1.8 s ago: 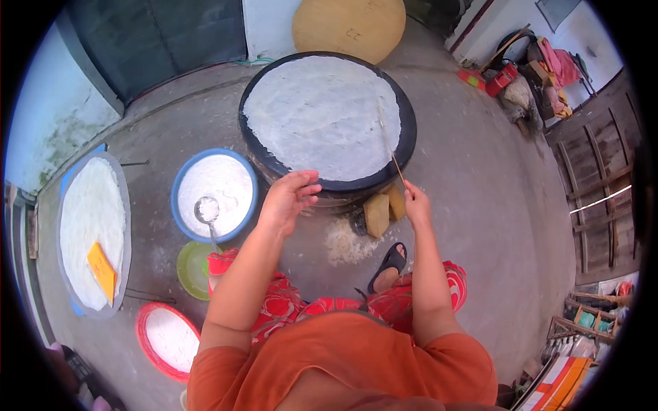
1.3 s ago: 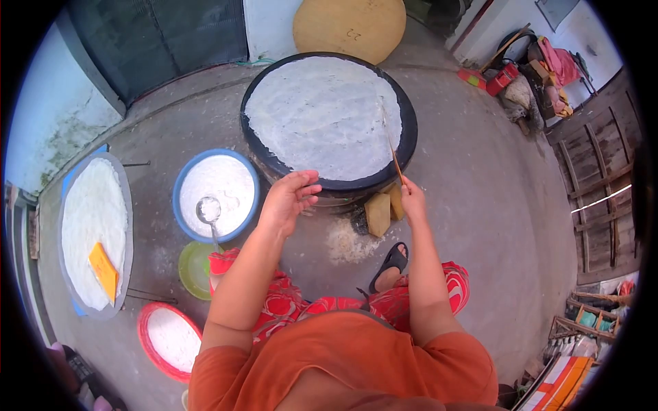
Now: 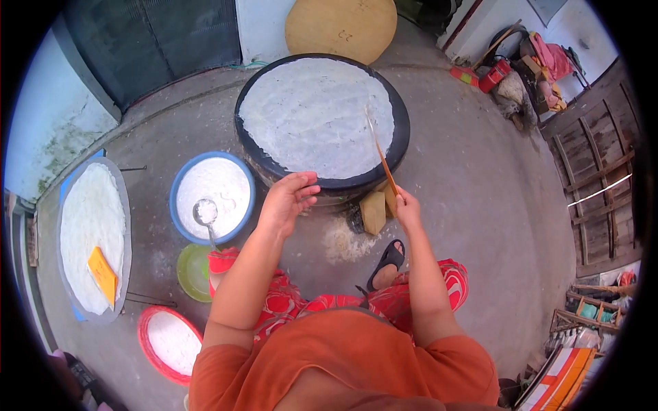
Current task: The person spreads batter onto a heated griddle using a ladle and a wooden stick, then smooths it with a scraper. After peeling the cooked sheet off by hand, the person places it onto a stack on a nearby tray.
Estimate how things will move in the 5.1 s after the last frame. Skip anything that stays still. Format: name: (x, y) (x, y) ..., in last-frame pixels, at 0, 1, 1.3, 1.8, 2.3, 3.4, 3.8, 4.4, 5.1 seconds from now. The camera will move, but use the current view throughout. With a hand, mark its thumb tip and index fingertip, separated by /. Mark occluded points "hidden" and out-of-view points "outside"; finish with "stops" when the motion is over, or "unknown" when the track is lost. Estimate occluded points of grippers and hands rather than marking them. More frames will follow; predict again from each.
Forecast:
long wooden stick: (381, 156) (228, 230) (214, 245) (214, 258) (211, 252) (218, 212) (239, 194) (231, 200) (231, 200)
yellow scraper: (102, 276) (102, 276) (102, 276) (102, 276) (102, 276) (102, 276) (102, 276) (99, 266) (118, 220)
left hand: (303, 178)/(312, 176) (222, 286)/(205, 281) (223, 300)/(220, 300) (214, 298)/(217, 299) (218, 298)/(220, 299) (209, 291)/(210, 289) (190, 295)/(176, 295) (113, 260)/(102, 276) (108, 249)/(101, 231)
right hand: (397, 196)/(395, 187) (256, 232)/(244, 219) (216, 239)/(218, 238) (221, 248)/(217, 246) (217, 240)/(211, 242) (249, 230)/(241, 220) (250, 225)/(248, 203) (302, 255)/(302, 250) (276, 245)/(277, 222)

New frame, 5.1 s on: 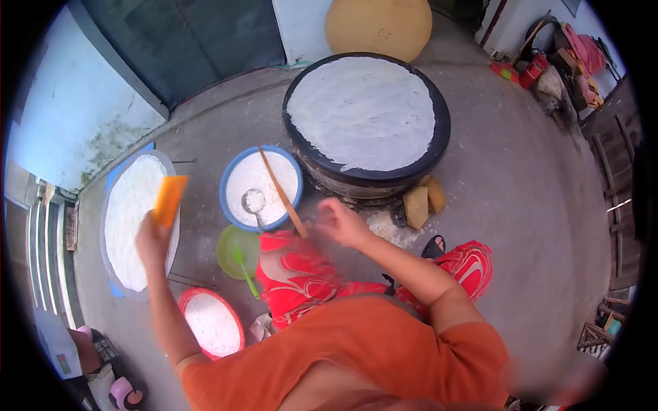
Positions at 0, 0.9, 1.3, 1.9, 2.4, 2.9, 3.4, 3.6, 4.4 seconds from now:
yellow scraper: (170, 201) (443, 99) (424, 94) (446, 104) (432, 83) (373, 49) (275, 119) (336, 172) (447, 140)
left hand: (158, 226)/(152, 211) (320, 232)/(313, 205) (323, 214)/(317, 193) (320, 207)/(315, 188) (315, 198)/(308, 185) (305, 198)/(296, 188) (303, 199)/(293, 190) (302, 212)/(291, 201) (307, 238)/(301, 223)
right hand: (319, 228)/(321, 207) (451, 110)/(458, 107) (437, 105)/(437, 103) (453, 108)/(457, 100) (441, 81)/(450, 70) (383, 47)/(381, 34) (279, 103)/(269, 104) (324, 174)/(325, 172) (450, 142)/(458, 140)

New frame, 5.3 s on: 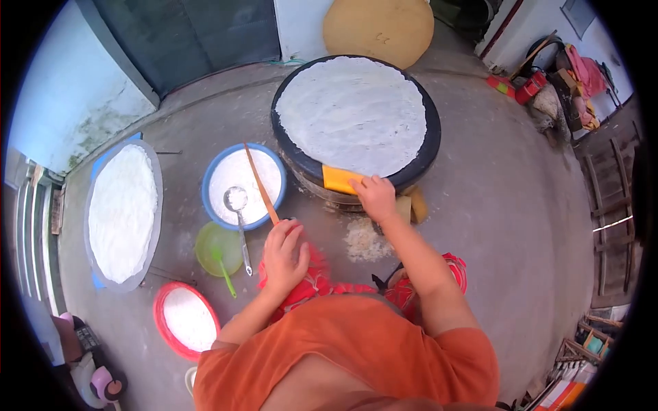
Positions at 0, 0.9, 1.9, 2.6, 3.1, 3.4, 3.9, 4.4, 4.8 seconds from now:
yellow scraper: (342, 180) (351, 228) (353, 230) (349, 235) (346, 236) (345, 239) (346, 240) (347, 240) (359, 234)
thin round white cooked sheet: (351, 115) (353, 117) (361, 109) (327, 123) (332, 76) (366, 124) (350, 135) stops
left hand: (303, 246)/(298, 229) (359, 179)/(361, 168) (352, 149)/(356, 141) (268, 89)/(264, 91) (421, 74)/(420, 73) (400, 184)/(400, 170) (334, 170)/(334, 152) (360, 178)/(366, 160) (301, 194)/(318, 161)
right hand: (362, 193)/(352, 183) (365, 231)/(363, 232) (371, 234)/(367, 235) (367, 238)/(363, 238) (365, 238)/(362, 240) (365, 240)/(362, 242) (364, 243)/(361, 244) (365, 243)/(362, 245) (373, 238)/(372, 236)

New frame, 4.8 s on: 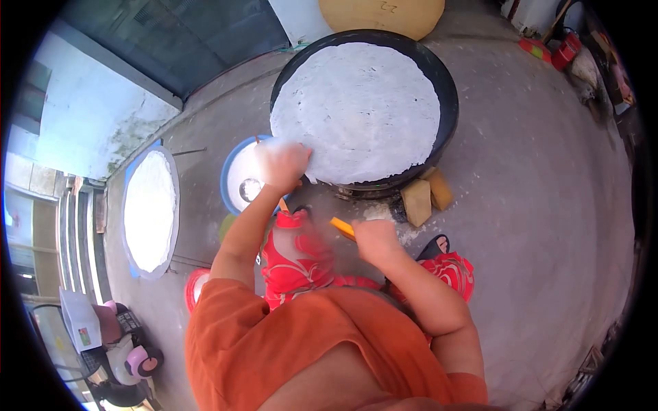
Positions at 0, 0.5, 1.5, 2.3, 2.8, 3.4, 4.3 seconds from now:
yellow scraper: (345, 229) (370, 237) (225, 168) (255, 188) (320, 181) (333, 199) (278, 171)
thin round white cooked sheet: (355, 113) (346, 114) (169, 144) (143, 219) stops
left hand: (298, 185)/(310, 151) (297, 166)/(300, 159) (124, 140)/(124, 132) (151, 257)/(150, 255) (160, 245)/(154, 238) (165, 230)/(164, 229) (167, 234)/(163, 229)
right hand: (360, 235)/(361, 231) (379, 219)/(383, 220) (215, 113)/(210, 107) (242, 148)/(239, 135) (313, 152)/(315, 144) (330, 170)/(329, 166) (277, 159)/(286, 164)

